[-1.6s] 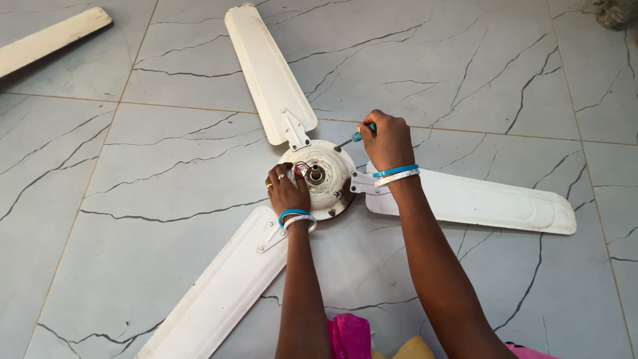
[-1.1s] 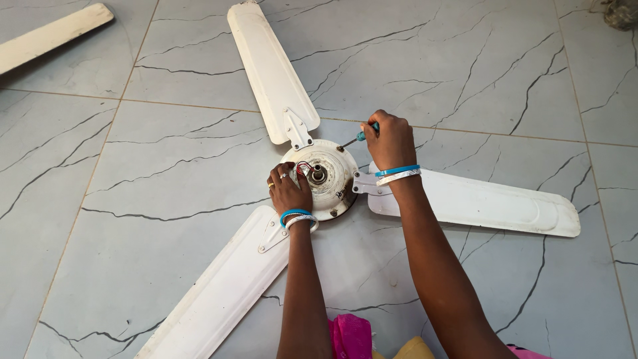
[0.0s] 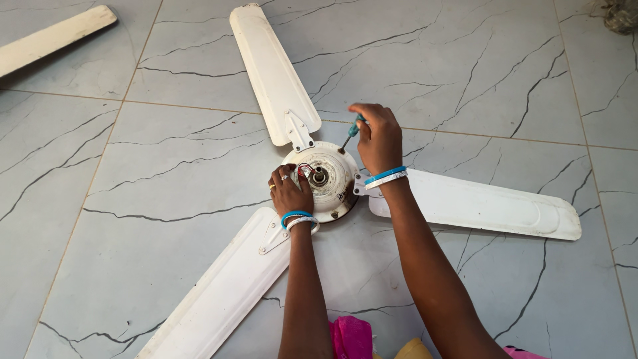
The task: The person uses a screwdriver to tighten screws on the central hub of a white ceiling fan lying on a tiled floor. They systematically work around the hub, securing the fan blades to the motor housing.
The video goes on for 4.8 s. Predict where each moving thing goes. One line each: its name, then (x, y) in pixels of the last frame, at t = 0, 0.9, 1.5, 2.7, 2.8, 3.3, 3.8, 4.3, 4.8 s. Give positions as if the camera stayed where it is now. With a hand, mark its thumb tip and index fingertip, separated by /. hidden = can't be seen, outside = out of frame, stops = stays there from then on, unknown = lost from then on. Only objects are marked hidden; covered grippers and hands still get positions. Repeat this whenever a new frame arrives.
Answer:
teal-handled screwdriver: (353, 131) (355, 132) (337, 125) (326, 131) (326, 131) (322, 128) (320, 127) (313, 134) (308, 131)
right hand: (358, 122)/(353, 107) (351, 121)/(362, 118) (336, 117)/(342, 115) (322, 121)/(336, 121) (320, 121)/(335, 124) (330, 126)/(321, 118) (323, 123)/(325, 115) (312, 127)/(316, 123) (309, 127)/(307, 115)

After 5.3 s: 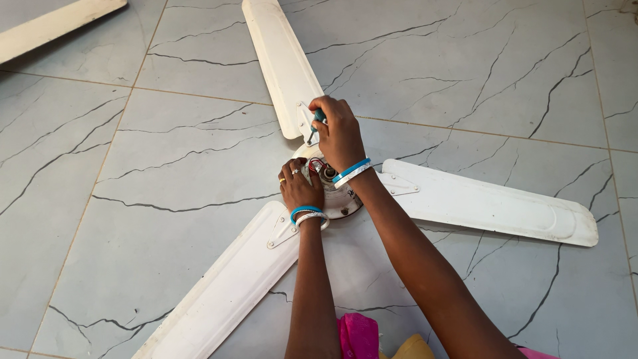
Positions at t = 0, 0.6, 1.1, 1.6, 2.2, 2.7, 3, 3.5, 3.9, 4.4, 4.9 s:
teal-handled screwdriver: (315, 125) (314, 124) (316, 122) (319, 124) (320, 124) (321, 129) (308, 140) (298, 150) stops
left hand: (312, 169)/(303, 161) (312, 169)/(303, 161) (312, 170)/(303, 162) (311, 169)/(303, 162) (312, 169)/(303, 162) (309, 169)/(292, 159) (287, 162)/(281, 159) (264, 171)/(278, 157) (270, 170)/(284, 158) stops
right hand: (311, 121)/(312, 109) (312, 114)/(313, 102) (317, 113)/(316, 98) (319, 115)/(319, 100) (323, 117)/(322, 102) (316, 117)/(332, 114) (304, 127)/(321, 128) (289, 140)/(307, 139) (290, 139)/(306, 138) (300, 137)/(300, 119) (303, 139)/(302, 127)

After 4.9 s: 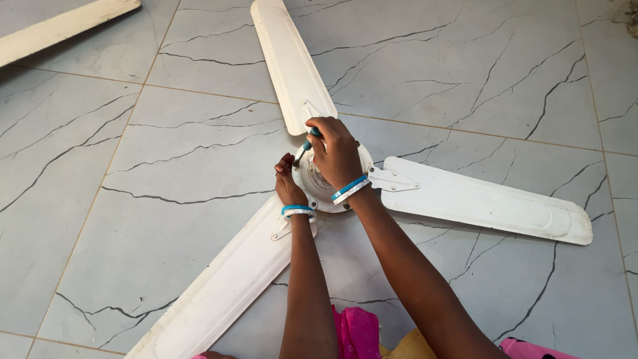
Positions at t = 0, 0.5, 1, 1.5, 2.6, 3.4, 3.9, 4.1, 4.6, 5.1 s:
teal-handled screwdriver: (307, 145) (314, 162) (314, 163) (314, 164) (309, 165) stops
left hand: (276, 167)/(289, 156) (278, 161)/(296, 155) (279, 160)/(292, 169) (288, 161)/(292, 179) (291, 172)/(291, 165) stops
right hand: (309, 136)/(309, 124) (311, 145)/(315, 136) (312, 148)/(316, 139) (312, 148)/(316, 139) (305, 155)/(303, 140) (306, 153)/(304, 138) (304, 163)/(293, 152) (300, 164)/(292, 151) (299, 158)/(295, 141) (302, 158)/(304, 147)

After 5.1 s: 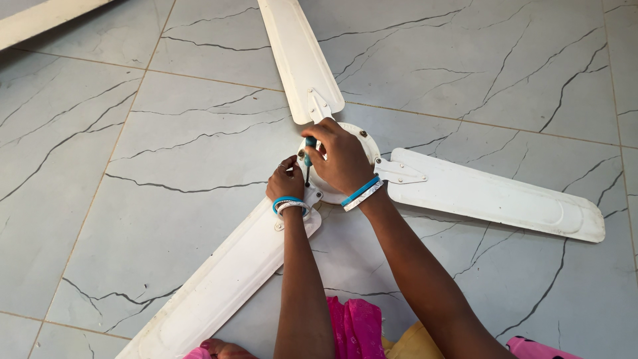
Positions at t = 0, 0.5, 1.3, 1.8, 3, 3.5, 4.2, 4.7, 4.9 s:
teal-handled screwdriver: (308, 160) (323, 165) (316, 172) (320, 174) (324, 172) (325, 171) (324, 173) (356, 170) (359, 173)
right hand: (305, 150)/(307, 139) (312, 150)/(327, 146) (310, 165)/(315, 155) (313, 172)/(322, 159) (318, 162)/(319, 157) (328, 162)/(320, 157) (327, 166)/(324, 163) (356, 163)/(356, 155) (359, 164)/(360, 156)

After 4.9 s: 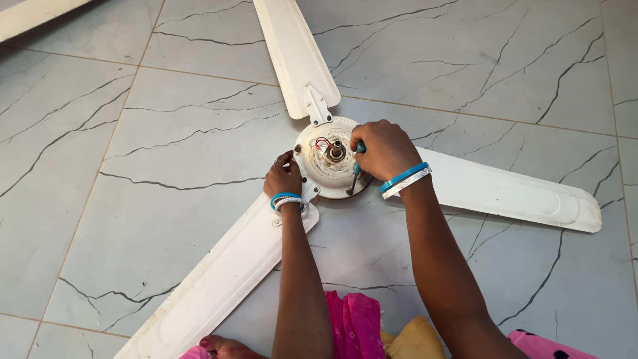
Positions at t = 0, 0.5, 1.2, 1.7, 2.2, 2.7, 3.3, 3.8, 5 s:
teal-handled screwdriver: (356, 168) (355, 168) (356, 167) (355, 167) (386, 148) (392, 145) (391, 146) (390, 145) (398, 132)
right hand: (356, 159)/(357, 151) (357, 160)/(355, 152) (361, 159)/(355, 155) (354, 161)/(358, 154) (391, 143)/(389, 137) (394, 140)/(395, 135) (393, 140)/(394, 135) (392, 139)/(384, 135) (406, 127)/(402, 123)

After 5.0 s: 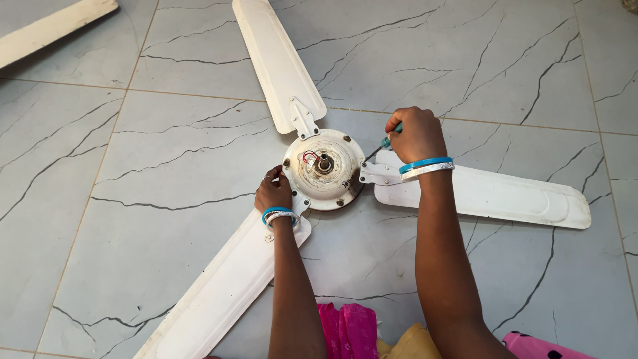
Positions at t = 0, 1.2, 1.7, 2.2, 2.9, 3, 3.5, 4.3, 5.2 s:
teal-handled screwdriver: (386, 142) (381, 142) (385, 142) (389, 143) (387, 145) (386, 150) (383, 153) stops
right hand: (393, 136)/(389, 133) (382, 132)/(385, 131) (384, 126)/(392, 128) (393, 135)/(398, 131) (384, 131)/(395, 136) (384, 135)/(396, 140) (380, 138)/(394, 147) (378, 135)/(388, 139) (376, 142)/(386, 142)

